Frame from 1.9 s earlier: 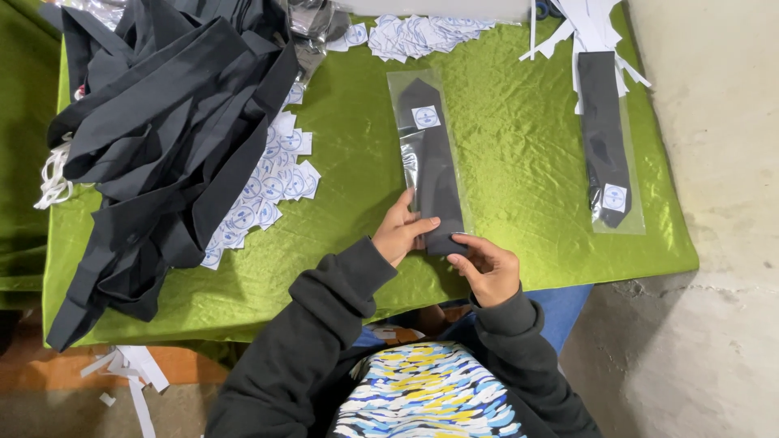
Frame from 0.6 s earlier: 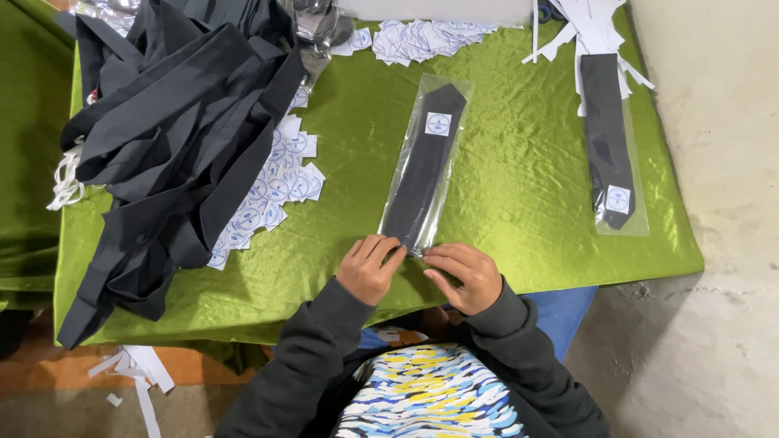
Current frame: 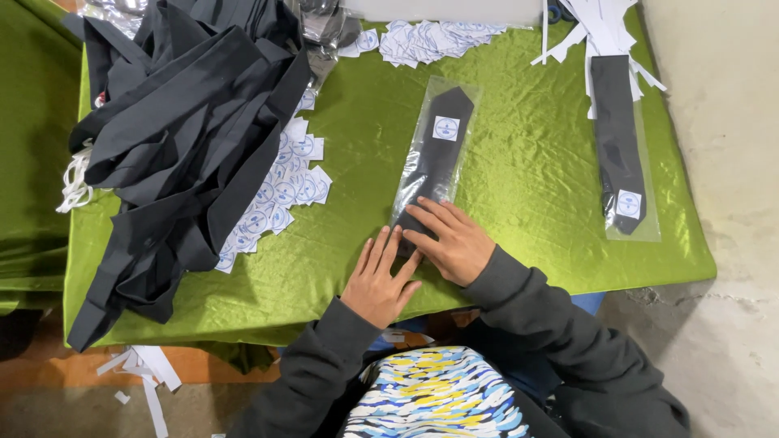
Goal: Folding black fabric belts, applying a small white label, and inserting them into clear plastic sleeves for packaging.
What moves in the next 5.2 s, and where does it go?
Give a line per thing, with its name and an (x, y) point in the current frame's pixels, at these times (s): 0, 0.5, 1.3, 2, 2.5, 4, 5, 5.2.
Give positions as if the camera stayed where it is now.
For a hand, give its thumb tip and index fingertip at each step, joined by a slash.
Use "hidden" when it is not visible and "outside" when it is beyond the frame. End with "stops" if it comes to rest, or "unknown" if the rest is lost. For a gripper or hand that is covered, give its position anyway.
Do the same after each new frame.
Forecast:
black tie with white label in clear plastic sleeve: (433, 167) (433, 170) (433, 174) (428, 180) stops
left hand: (421, 278)/(420, 250) (422, 283)/(424, 255) (416, 285)/(424, 256) (383, 274)/(412, 259) (403, 271)/(413, 261) (425, 297)/(424, 268) (427, 297)/(420, 269) (424, 296)/(418, 264)
right hand: (417, 244)/(405, 232) (406, 234)/(394, 194) (470, 101)/(478, 73) (470, 100)/(481, 75) (468, 101)/(482, 75) (427, 269)/(419, 250) (418, 265)/(415, 255) (405, 275)/(404, 260)

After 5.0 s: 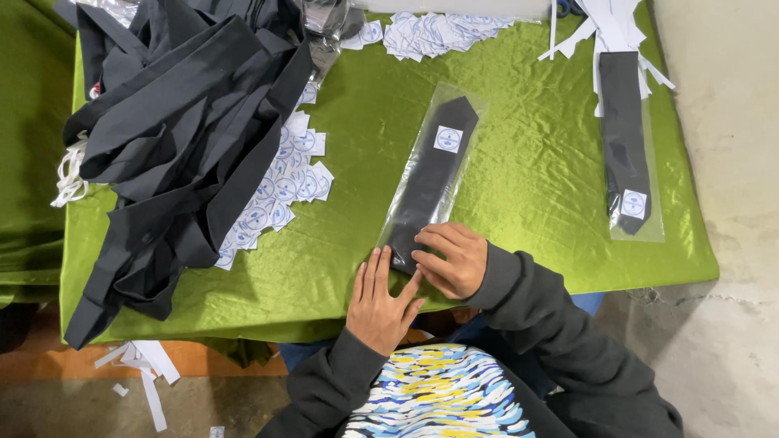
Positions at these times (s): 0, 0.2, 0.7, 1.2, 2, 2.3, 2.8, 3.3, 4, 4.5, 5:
black tie with white label in clear plastic sleeve: (428, 183) (431, 184) (432, 187) (430, 191) (430, 190) (422, 190) (454, 161) (623, 112) (604, 124) stops
left hand: (426, 298)/(420, 270) (424, 297)/(418, 265) (423, 299)/(412, 273) (424, 303)/(422, 271) (418, 305)/(419, 273) (368, 263)/(382, 257) (356, 217)/(345, 190) (361, 218)/(356, 200) (362, 219)/(356, 201) (363, 220)/(357, 201) (324, 191)/(314, 166)
right hand: (418, 265)/(415, 256) (405, 276)/(404, 261) (393, 290)/(370, 260) (413, 195)/(401, 164) (470, 106)/(471, 82) (454, 130)/(445, 110) (462, 153)/(470, 147) (654, 120)/(668, 104) (587, 166)/(604, 135) (566, 162)/(594, 122) (453, 162)/(454, 135)

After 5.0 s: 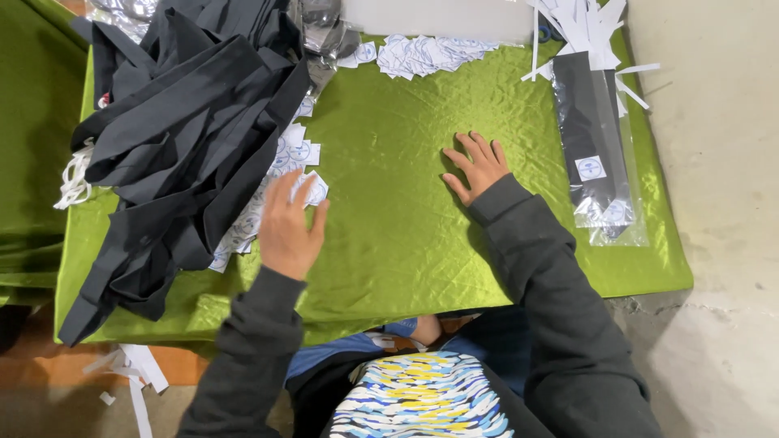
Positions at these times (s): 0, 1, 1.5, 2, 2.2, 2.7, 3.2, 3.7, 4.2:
long black fabric tie: hidden (302, 149) (307, 129) (327, 134) (333, 136) (339, 137) (342, 135) stops
left hand: (318, 200)/(309, 175) (404, 156)/(393, 187) (294, 127)/(284, 128) (430, 169)/(438, 169) (409, 151)/(402, 136) (385, 152)/(371, 132) (341, 142)/(362, 130) (354, 149)/(389, 154) (389, 159)/(392, 156)
right hand: (443, 174)/(444, 150) (421, 150)/(374, 147) (536, 100)/(531, 84) (435, 136)/(406, 137) (409, 150)/(386, 138) (441, 133)/(409, 143) (433, 140)/(430, 123) (431, 141)/(422, 152) (427, 138)/(424, 150)

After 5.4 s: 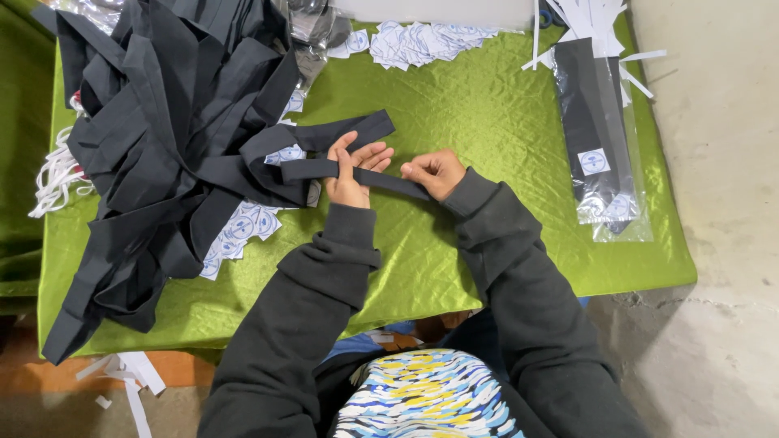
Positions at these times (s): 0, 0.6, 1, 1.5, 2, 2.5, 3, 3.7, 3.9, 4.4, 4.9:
long black fabric tie: (341, 134) (342, 133) (342, 132) (342, 134) (344, 122) (357, 128) (366, 125) (369, 126) (372, 129) stops
left hand: (340, 149)/(355, 133) (399, 166)/(397, 154) (411, 180)/(393, 140) (406, 170)/(366, 131) (365, 150)/(300, 137) (392, 159)/(399, 151) (409, 185)/(395, 141) (401, 164)/(397, 146) (400, 165)/(402, 154) (407, 173)/(404, 172) (418, 173)/(411, 161)
right hand: (401, 170)/(404, 175) (401, 167)/(406, 175) (401, 158)/(404, 162) (403, 159)/(404, 155) (401, 167)/(408, 188) (402, 163)/(408, 181) (407, 155)/(407, 174) (393, 165)/(399, 167) (412, 154)/(420, 186) (407, 154)/(408, 158) (410, 144)/(409, 159)

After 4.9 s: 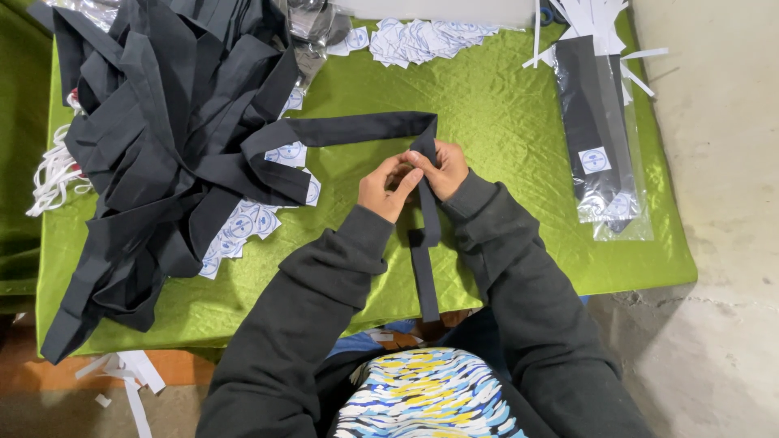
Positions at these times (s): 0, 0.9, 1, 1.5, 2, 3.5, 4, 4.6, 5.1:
long black fabric tie: (375, 127) (391, 88) (394, 89) (400, 110) (408, 129) (412, 162) (421, 181) (410, 191) (412, 194)
left hand: (418, 172)/(410, 160) (421, 193)/(428, 186) (427, 183)/(428, 179) (410, 180)/(413, 183) (416, 197)/(403, 201) (410, 173)/(391, 139) (418, 184)/(393, 147) (397, 171)/(380, 140) (384, 165)/(390, 154)
right hand: (409, 144)/(409, 159) (427, 135)/(423, 133) (436, 134)/(428, 154) (430, 133)/(429, 141) (411, 150)/(417, 130) (399, 151)/(402, 148) (407, 142)/(408, 150) (394, 159)/(392, 157) (396, 163)/(398, 156)

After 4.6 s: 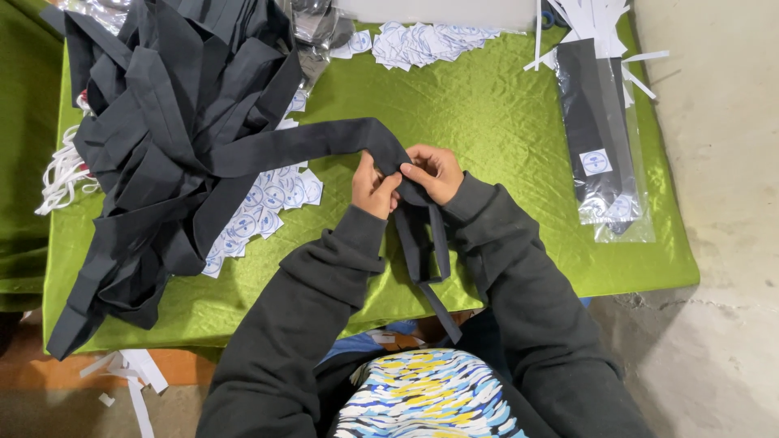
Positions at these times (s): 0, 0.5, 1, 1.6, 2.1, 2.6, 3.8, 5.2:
long black fabric tie: (411, 192) (413, 195) (412, 201) (421, 205) (410, 198) (417, 205) (422, 210) (415, 212)
left hand: (399, 173)/(382, 141) (386, 166)/(392, 156) (413, 183)/(402, 158) (418, 193)/(389, 132) (387, 159)/(349, 122) (418, 173)/(400, 162) (414, 183)/(417, 188) (401, 168)/(403, 160)
right hand: (396, 161)/(394, 158) (398, 164)/(400, 157) (393, 164)/(395, 166) (410, 150)/(411, 147) (397, 161)/(397, 151) (426, 135)/(427, 140) (400, 148)/(405, 156) (396, 156)/(397, 151)

